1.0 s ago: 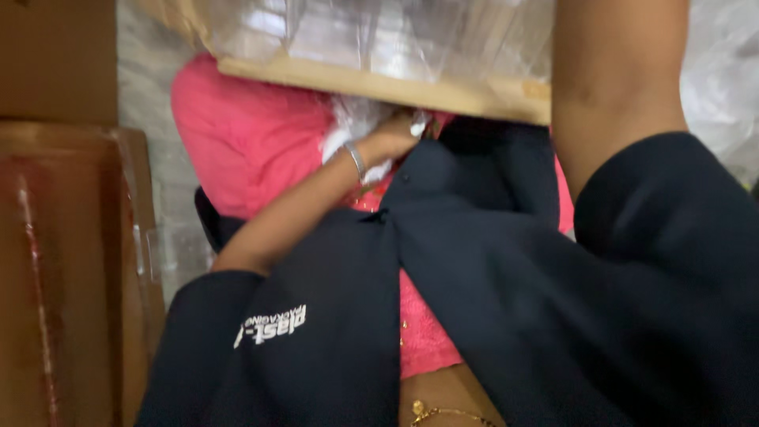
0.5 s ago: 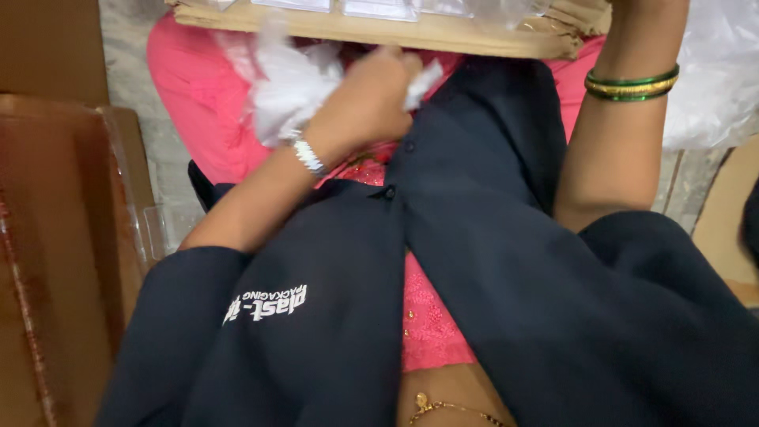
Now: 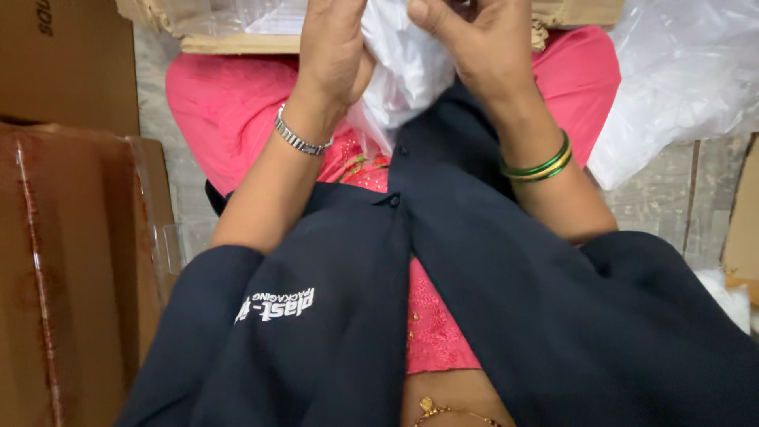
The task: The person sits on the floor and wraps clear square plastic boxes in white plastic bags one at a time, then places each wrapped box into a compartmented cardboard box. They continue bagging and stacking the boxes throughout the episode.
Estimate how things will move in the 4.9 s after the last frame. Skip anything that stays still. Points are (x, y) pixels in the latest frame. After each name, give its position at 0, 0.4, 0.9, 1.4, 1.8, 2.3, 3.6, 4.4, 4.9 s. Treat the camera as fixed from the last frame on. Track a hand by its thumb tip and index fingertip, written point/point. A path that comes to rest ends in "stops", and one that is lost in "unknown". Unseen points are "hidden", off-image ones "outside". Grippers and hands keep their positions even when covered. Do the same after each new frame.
bunch of white plastic bags: (397, 65) (388, 48) (392, 50) (387, 57) (373, 40) (368, 78) (345, 60) (311, 49) (295, 76)
thin translucent plastic bag: hidden hidden (427, 69) (440, 67) (432, 58) (469, 61) (441, 124) (671, 10) hidden
left hand: outside outside (414, 3)/outside (420, 17)/(405, 1) outside (397, 31)/(397, 17) outside/(426, 2) outside (339, 22)/outside

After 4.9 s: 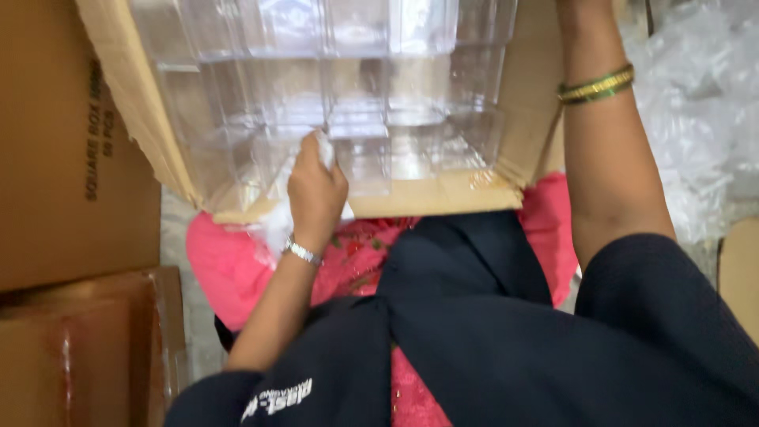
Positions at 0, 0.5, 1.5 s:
bunch of white plastic bags: (291, 208) (309, 216) (304, 70)
left hand: (328, 161)/(318, 129) (349, 169)/(339, 140) outside

